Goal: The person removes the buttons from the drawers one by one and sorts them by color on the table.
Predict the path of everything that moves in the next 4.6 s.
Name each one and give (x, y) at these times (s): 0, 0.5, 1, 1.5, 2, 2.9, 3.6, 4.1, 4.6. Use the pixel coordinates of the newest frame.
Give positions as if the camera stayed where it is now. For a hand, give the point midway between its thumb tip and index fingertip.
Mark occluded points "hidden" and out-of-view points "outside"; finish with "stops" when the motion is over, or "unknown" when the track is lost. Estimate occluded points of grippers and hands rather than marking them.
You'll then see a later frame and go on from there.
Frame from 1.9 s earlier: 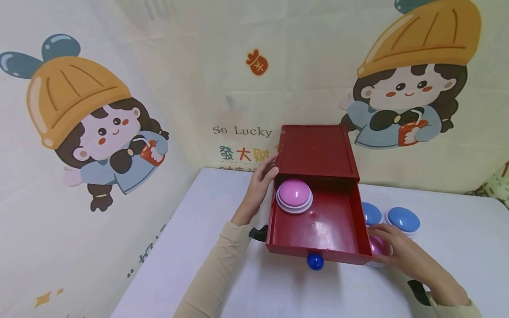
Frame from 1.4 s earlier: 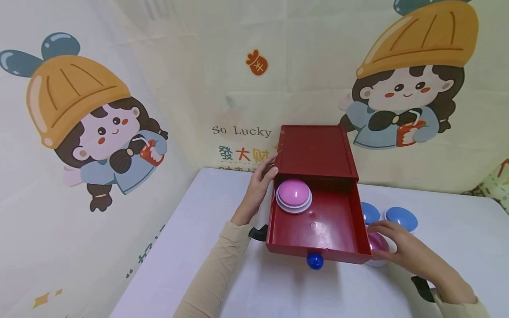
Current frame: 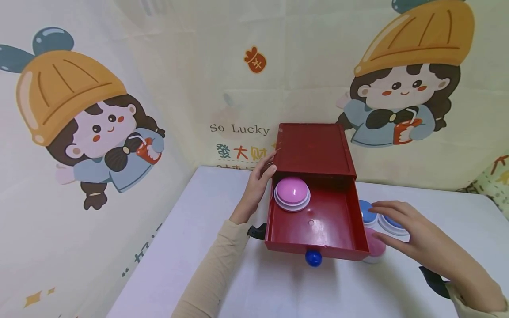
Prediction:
right hand: (374, 230) (373, 226) (368, 220) (356, 212) (337, 204) (312, 197) (300, 198) (292, 199) (287, 198)

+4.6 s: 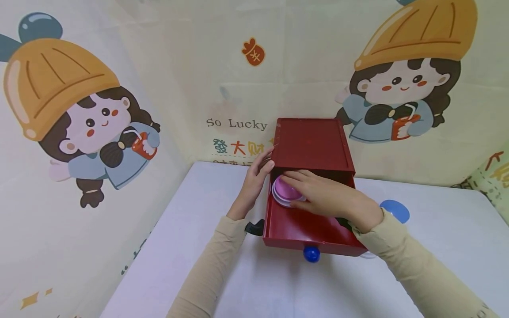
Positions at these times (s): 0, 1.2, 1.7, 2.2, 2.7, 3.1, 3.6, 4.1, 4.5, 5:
pink button with white base: (289, 191) (288, 192) (290, 194) (291, 195) (299, 191) (307, 190) (314, 189) (330, 187) (346, 187) (364, 191)
right hand: (286, 195) (283, 193) (284, 196) (286, 198) (296, 193) (304, 194) (312, 193) (331, 191) (347, 193) (365, 196)

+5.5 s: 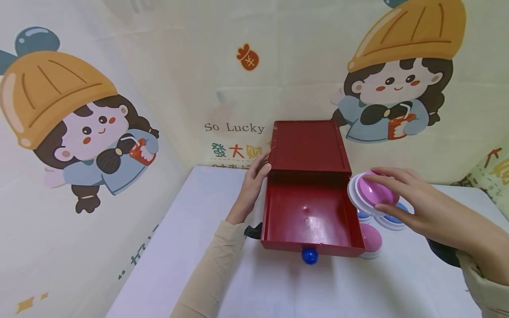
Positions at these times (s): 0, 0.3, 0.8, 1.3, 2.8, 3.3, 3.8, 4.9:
pink button with white base: (373, 193) (381, 195) (395, 202) (407, 213) (408, 234) (405, 240) (405, 245) (404, 247)
right hand: (374, 198) (381, 200) (394, 205) (406, 215) (405, 237) (403, 241) (403, 245) (400, 247)

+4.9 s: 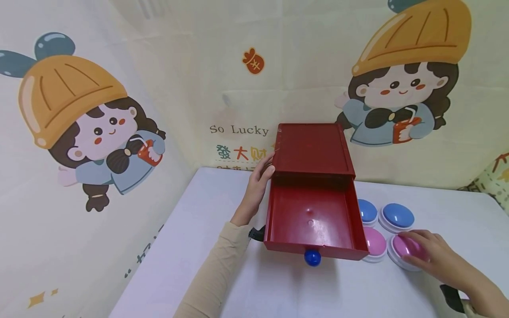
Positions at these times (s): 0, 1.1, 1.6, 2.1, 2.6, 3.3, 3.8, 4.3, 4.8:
right hand: (405, 252) (395, 240) (382, 247) (376, 253) (375, 266) (369, 274) (352, 275) (339, 276) (327, 276)

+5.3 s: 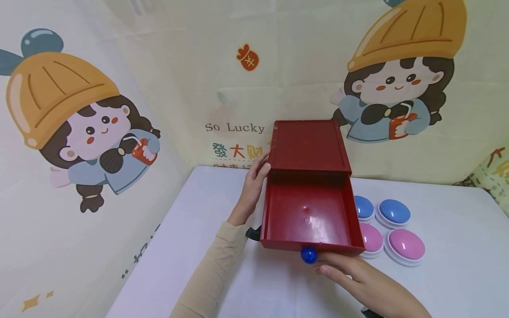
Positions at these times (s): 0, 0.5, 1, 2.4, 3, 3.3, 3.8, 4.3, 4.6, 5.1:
red drawer with blue knob: (311, 213) (311, 213) (311, 213) (310, 213) (310, 210) (311, 207) (311, 205) (310, 202) (309, 200) (308, 197)
right hand: (316, 268) (309, 265) (303, 262) (295, 257) (295, 253) (296, 251) (295, 247) (296, 244) (295, 240) (294, 234)

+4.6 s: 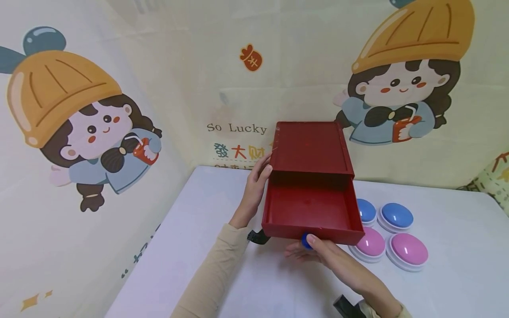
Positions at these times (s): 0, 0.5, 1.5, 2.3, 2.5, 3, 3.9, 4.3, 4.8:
red drawer with blue knob: (312, 202) (311, 199) (311, 194) (311, 191) (311, 190) (310, 188) stops
right hand: (297, 244) (296, 237) (296, 227) (298, 219) (298, 219) (296, 211) (298, 204) (298, 199) (298, 194)

